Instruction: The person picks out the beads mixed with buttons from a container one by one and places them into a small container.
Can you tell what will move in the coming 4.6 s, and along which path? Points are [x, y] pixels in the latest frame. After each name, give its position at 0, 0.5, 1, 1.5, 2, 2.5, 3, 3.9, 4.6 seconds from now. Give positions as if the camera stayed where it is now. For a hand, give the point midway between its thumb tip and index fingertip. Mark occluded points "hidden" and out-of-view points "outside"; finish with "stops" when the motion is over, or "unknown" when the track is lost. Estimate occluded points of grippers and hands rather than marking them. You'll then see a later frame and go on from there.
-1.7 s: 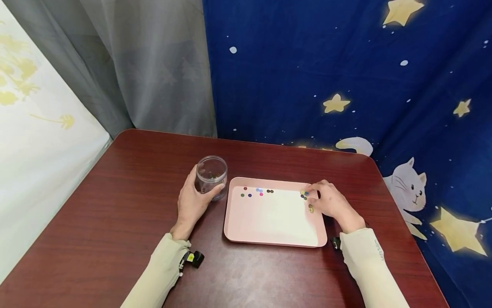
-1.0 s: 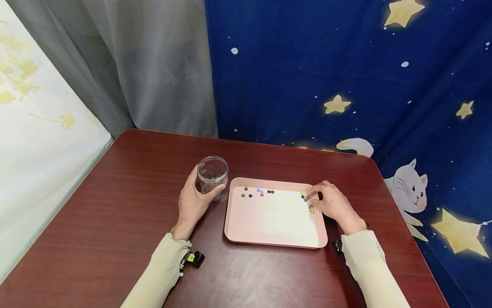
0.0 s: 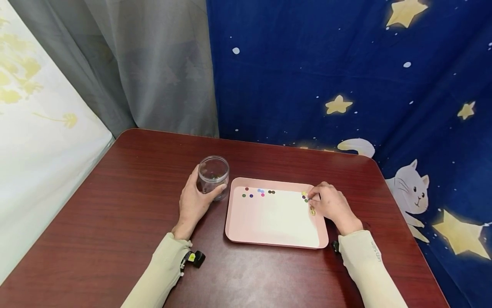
pale blue translucent bead: [309, 198] [308, 197] [305, 191] [304, 187] [303, 184] [300, 179] [295, 177] [281, 177] [273, 176]
right hand: [306, 201] [305, 198] [300, 192] [301, 188] [300, 185] [297, 181] [290, 179] [277, 179] [269, 178]

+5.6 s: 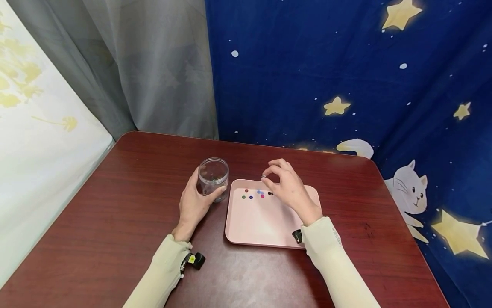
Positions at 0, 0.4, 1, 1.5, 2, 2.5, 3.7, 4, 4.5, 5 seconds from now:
pale blue translucent bead: [262, 177] [257, 177] [251, 178] [246, 177] [242, 175] [238, 174] [224, 171] [223, 171] hidden hidden
right hand: [258, 178] [252, 179] [246, 180] [242, 180] [238, 178] [234, 176] [220, 173] [218, 172] stops

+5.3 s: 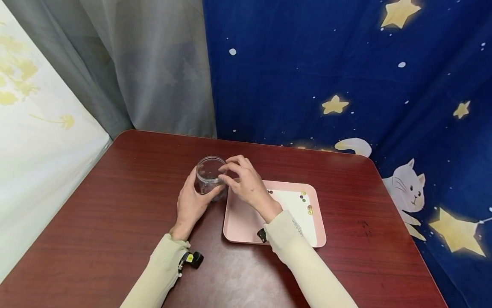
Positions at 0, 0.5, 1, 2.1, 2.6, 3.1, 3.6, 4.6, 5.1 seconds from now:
right hand: [214, 175] [216, 175] [220, 174] [238, 177] [244, 177] [253, 179] [263, 181] [283, 186] [291, 190]

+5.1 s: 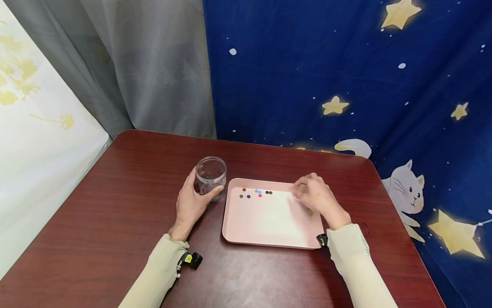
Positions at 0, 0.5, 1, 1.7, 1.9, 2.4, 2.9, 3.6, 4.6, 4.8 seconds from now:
pale yellow translucent bead: hidden hidden [304, 195] [305, 197] [306, 199] [307, 200] [306, 201] [303, 199] [295, 187] [292, 185]
right hand: [290, 190] [295, 196] [297, 198] [301, 202] [302, 202] [304, 204] [304, 207] [300, 203] [292, 190] [288, 188]

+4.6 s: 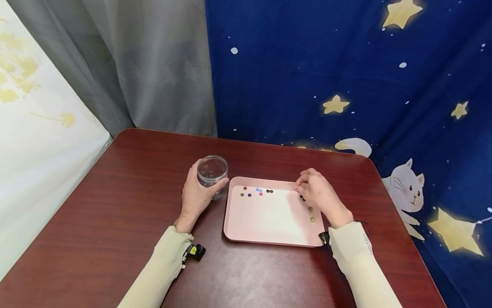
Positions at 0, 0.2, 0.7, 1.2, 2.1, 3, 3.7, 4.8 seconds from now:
pale yellow translucent bead: [296, 186] [293, 184] [285, 181] [277, 179] [268, 178] [260, 177] [253, 176] [245, 175]
right hand: [292, 189] [289, 187] [282, 184] [275, 182] [264, 180] [256, 180] [249, 178] [241, 176]

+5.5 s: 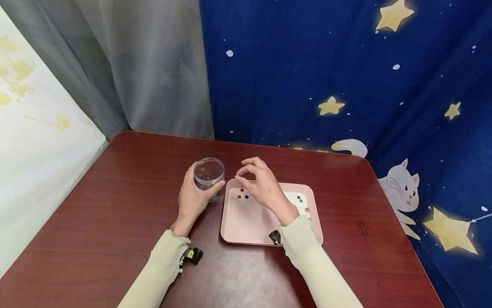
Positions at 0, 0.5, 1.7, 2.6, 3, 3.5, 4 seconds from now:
pale yellow translucent bead: [236, 175] [231, 174] [223, 171] [218, 175] hidden hidden hidden
right hand: [232, 178] [227, 177] [218, 173] [215, 175] [216, 175] [220, 175] [227, 175]

